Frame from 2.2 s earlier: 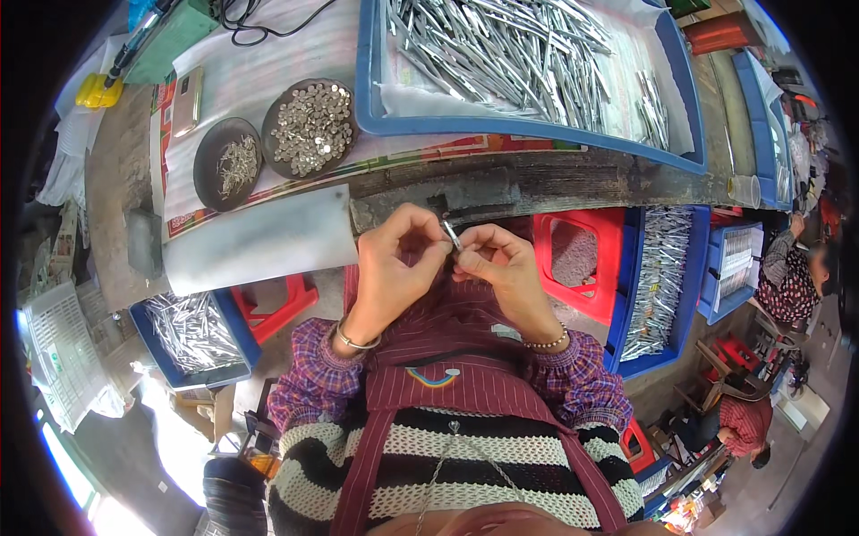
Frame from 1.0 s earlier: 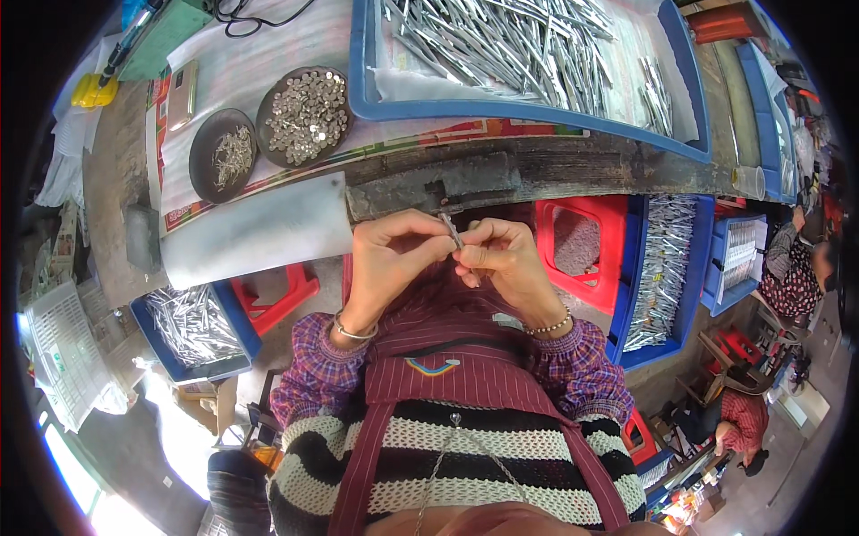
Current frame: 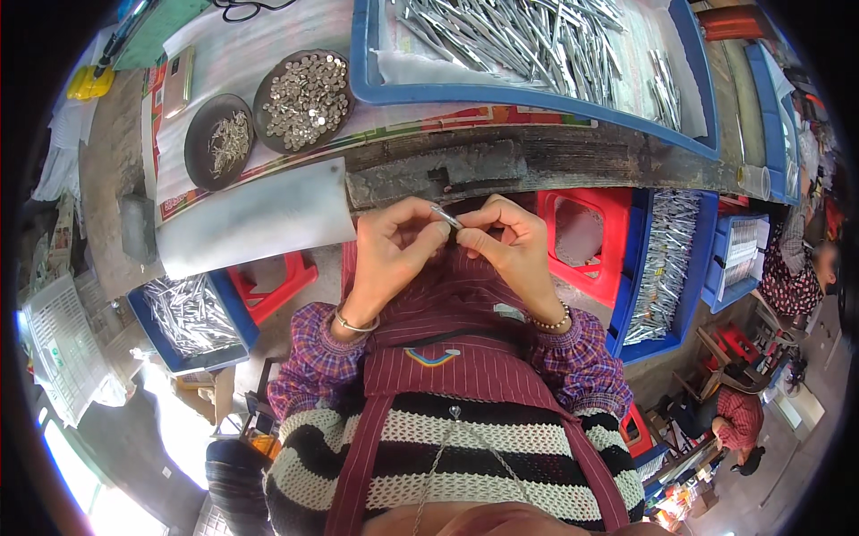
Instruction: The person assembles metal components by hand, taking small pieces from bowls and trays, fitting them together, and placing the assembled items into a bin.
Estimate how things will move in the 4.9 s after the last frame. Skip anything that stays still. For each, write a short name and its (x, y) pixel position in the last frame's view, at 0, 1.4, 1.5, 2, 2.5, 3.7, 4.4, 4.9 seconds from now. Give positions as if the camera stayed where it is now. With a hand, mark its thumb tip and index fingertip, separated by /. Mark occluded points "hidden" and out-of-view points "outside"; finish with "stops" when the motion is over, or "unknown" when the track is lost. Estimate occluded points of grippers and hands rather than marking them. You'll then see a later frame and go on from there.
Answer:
slim silver metal tweezer piece: (448, 218) (449, 219) (446, 217) (445, 219) (443, 223) (450, 224) (444, 238) (447, 227)
right hand: (460, 235)/(459, 224) (457, 238)/(457, 231) (458, 237)/(457, 229) (459, 237)/(457, 225) (459, 237)/(460, 223) (457, 239)/(456, 234) (453, 244)/(452, 241) (456, 238)/(454, 229)

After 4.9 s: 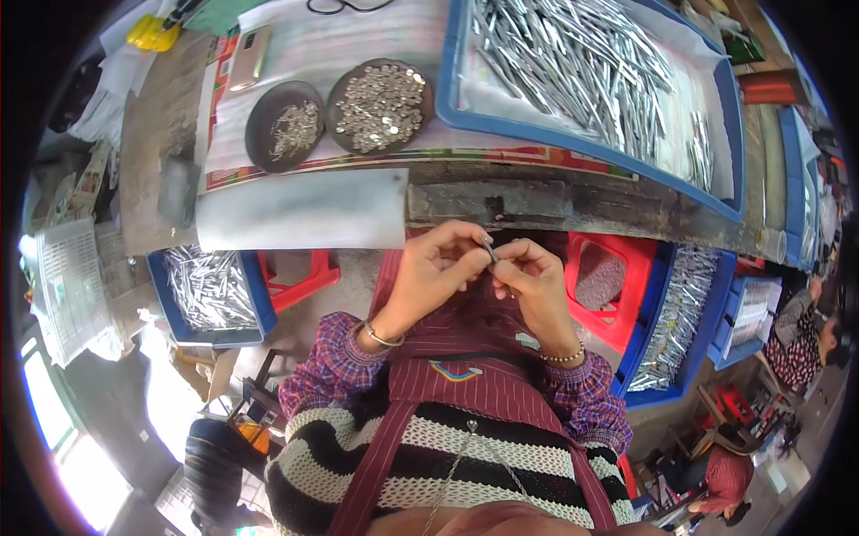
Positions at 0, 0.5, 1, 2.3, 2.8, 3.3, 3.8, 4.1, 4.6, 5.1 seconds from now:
slim silver metal tweezer piece: (490, 252) (412, 247) (397, 211) (487, 194) (483, 219) (491, 225) (482, 218) (453, 212) (469, 210) (473, 216)
small round silver disc: hidden hidden (409, 132) hidden (487, 232) (484, 232) hidden hidden hidden hidden
left hand: (482, 250)/(484, 236) (400, 237)/(404, 224) (385, 223)/(386, 211) (466, 212)/(468, 195) (460, 238)/(469, 218) (465, 241)/(473, 227) (453, 237)/(462, 224) (432, 224)/(436, 210) (451, 223)/(456, 210) (452, 224)/(455, 214)
right hand: (496, 263)/(494, 255) (470, 245)/(462, 226) (431, 156)/(416, 134) (449, 263)/(447, 253) (490, 234)/(481, 223) (489, 237)/(484, 228) (482, 233)/(476, 235) (460, 236)/(463, 228) (491, 222)/(495, 213) (481, 235)/(490, 217)

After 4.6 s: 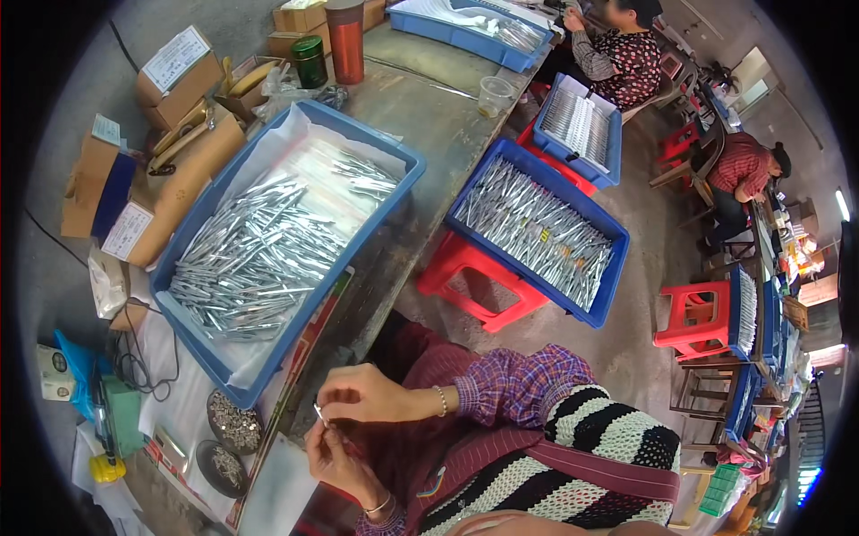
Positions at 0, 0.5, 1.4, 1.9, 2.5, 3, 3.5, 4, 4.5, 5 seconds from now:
slim silver metal tweezer piece: (321, 414) (327, 413) (332, 410) (322, 447) (215, 532) (331, 432) (353, 415) (352, 404) (351, 416) (439, 264)
left hand: (328, 427)/(323, 417) (330, 426)/(326, 419) (340, 427)/(332, 423) (292, 464)/(310, 452) outside (306, 455)/(315, 443) (359, 429)/(349, 419) (365, 423)/(356, 417) (362, 430)/(350, 424) (348, 431)/(344, 426)
right hand: (328, 411)/(328, 402) (333, 422)/(330, 405) (336, 415)/(337, 415) (360, 412)/(354, 409) (363, 430)/(360, 432) (347, 412)/(336, 412) (354, 412)/(349, 410) (354, 410)/(358, 408) (357, 419)/(355, 417) (446, 271)/(437, 277)

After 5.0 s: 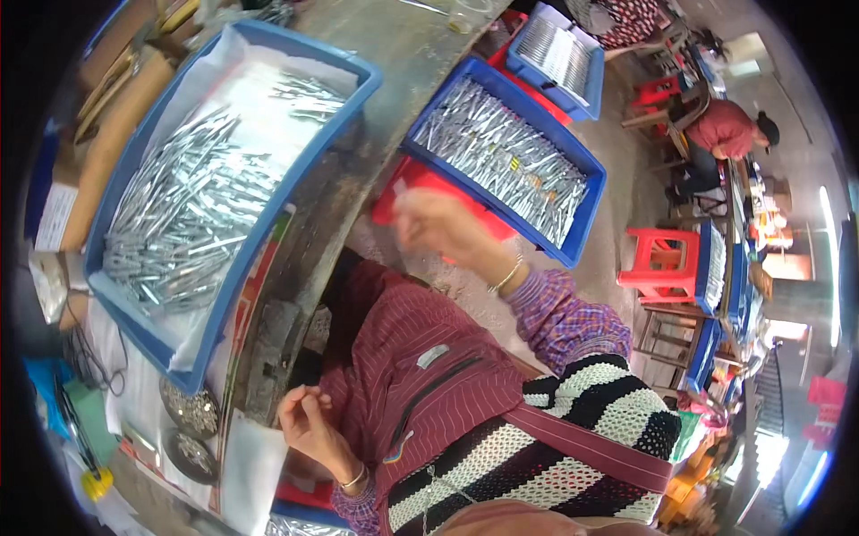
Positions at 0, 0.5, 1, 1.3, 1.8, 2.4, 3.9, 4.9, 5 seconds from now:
slim silver metal tweezer piece: (400, 196) (550, 185) hidden hidden hidden hidden hidden hidden hidden
slim silver metal tweezer piece: hidden hidden hidden hidden (231, 128) (268, 101) (317, 324) (306, 347) (306, 347)
left hand: (307, 394)/(302, 389) (310, 385)/(306, 379) (305, 394)/(299, 385) (296, 395)/(292, 386) (305, 394)/(299, 386) (218, 453)/(212, 446) (204, 450)/(194, 447) (219, 452)/(213, 452) (224, 447)/(218, 447)
right hand: (407, 205)/(396, 211) (554, 176)/(555, 170) (517, 111)/(511, 98) (270, 111)/(248, 99) (236, 135)/(227, 131) (259, 117)/(256, 111) (334, 336)/(325, 338) (320, 352)/(308, 355) (320, 352)/(308, 355)

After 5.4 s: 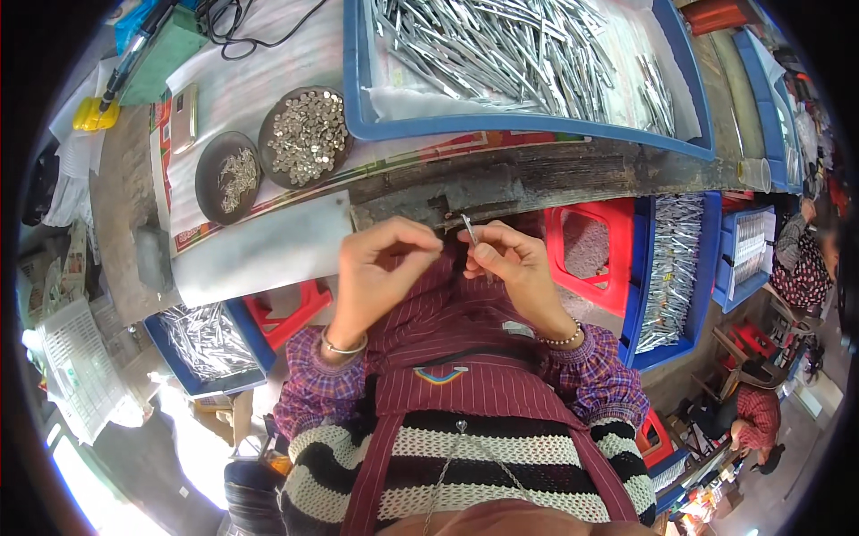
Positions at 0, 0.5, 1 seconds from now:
slim silver metal tweezer piece: (470, 230) (461, 244) (458, 247)
left hand: (427, 249)/(430, 241) (451, 251)/(441, 243) (451, 250)/(442, 231)
right hand: (477, 248)/(465, 235) (473, 262)/(471, 243) (471, 261)/(472, 251)

